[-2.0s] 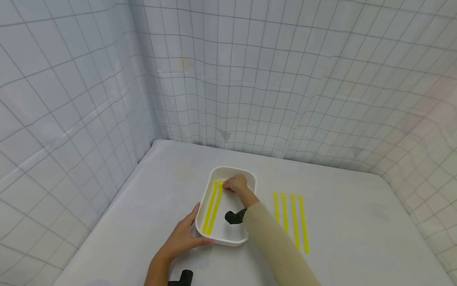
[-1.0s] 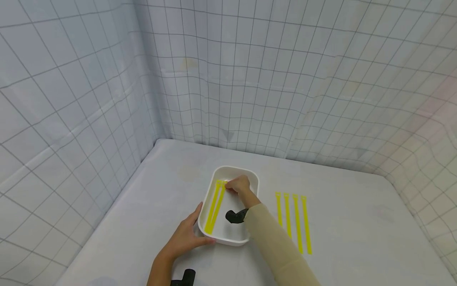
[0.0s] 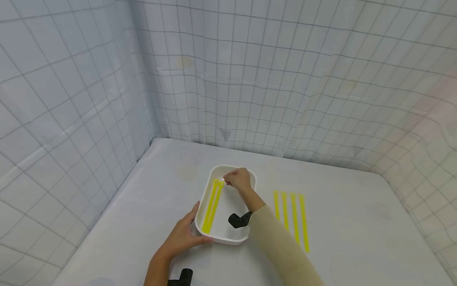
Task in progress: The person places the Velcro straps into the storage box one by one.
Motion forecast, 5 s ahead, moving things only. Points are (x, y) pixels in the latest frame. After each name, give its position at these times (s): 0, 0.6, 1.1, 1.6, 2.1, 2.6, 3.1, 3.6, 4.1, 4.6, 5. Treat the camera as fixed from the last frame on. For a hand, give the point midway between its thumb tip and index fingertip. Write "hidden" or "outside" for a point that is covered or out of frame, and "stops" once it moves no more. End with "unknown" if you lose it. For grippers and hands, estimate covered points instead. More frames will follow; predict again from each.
right hand: (218, 177) (234, 175) (245, 175) (256, 176) (266, 180) (271, 184) (273, 188) (270, 191) stops

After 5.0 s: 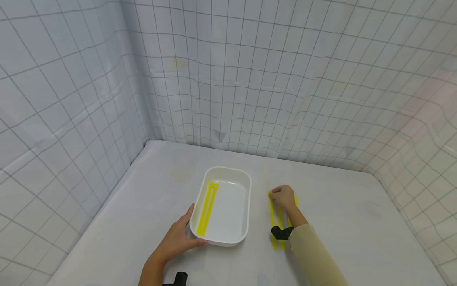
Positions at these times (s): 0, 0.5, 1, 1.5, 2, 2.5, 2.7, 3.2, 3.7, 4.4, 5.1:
yellow Velcro strap: (272, 221) (272, 221) (273, 221) (272, 219) (273, 219) (274, 217) (275, 217) (278, 218) (283, 220) (292, 224) (255, 198)
right hand: (263, 194) (265, 194) (265, 194) (267, 192) (269, 190) (272, 188) (274, 188) (280, 191) (289, 197) (300, 201) (263, 175)

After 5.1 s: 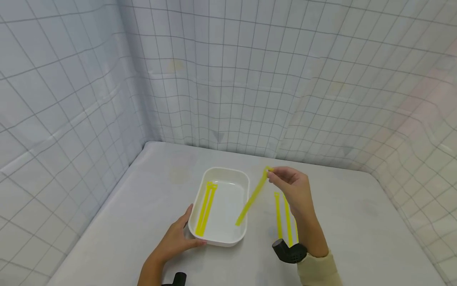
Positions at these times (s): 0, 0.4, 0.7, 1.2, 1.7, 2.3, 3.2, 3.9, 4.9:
yellow Velcro strap: (253, 197) (235, 203) (227, 210) (220, 212) (220, 210) stops
right hand: (261, 174) (239, 181) (231, 187) (224, 190) (224, 187) (221, 187) (218, 187) stops

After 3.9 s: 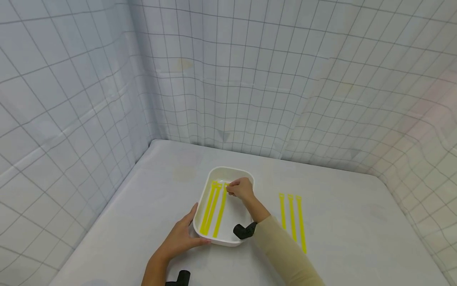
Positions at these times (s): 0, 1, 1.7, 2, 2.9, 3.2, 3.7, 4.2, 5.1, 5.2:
right hand: (220, 188) (220, 189) (220, 189) (221, 189) (220, 177) (232, 178) (253, 181) (266, 187) (279, 192) (279, 191)

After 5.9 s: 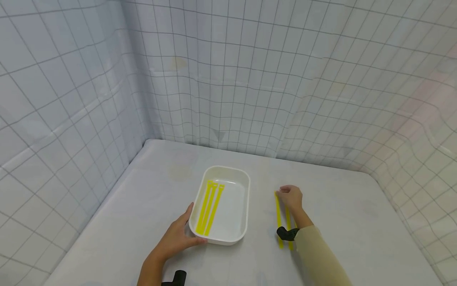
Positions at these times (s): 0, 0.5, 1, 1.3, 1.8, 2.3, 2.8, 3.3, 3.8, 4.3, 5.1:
right hand: (272, 190) (270, 193) (270, 193) (270, 194) (270, 193) (271, 193) (272, 192) (275, 193) (277, 192) (279, 191) (284, 194)

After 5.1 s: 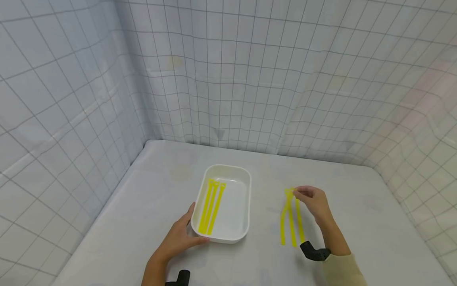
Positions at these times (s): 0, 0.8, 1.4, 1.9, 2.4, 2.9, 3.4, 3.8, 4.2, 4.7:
yellow Velcro strap: (283, 214) (286, 215) (292, 218) (295, 219) (290, 194) (250, 194) (228, 210) stops
right hand: (286, 191) (295, 198) (301, 201) (303, 201) (299, 178) (260, 174) (233, 188) (229, 191) (227, 189) (224, 188)

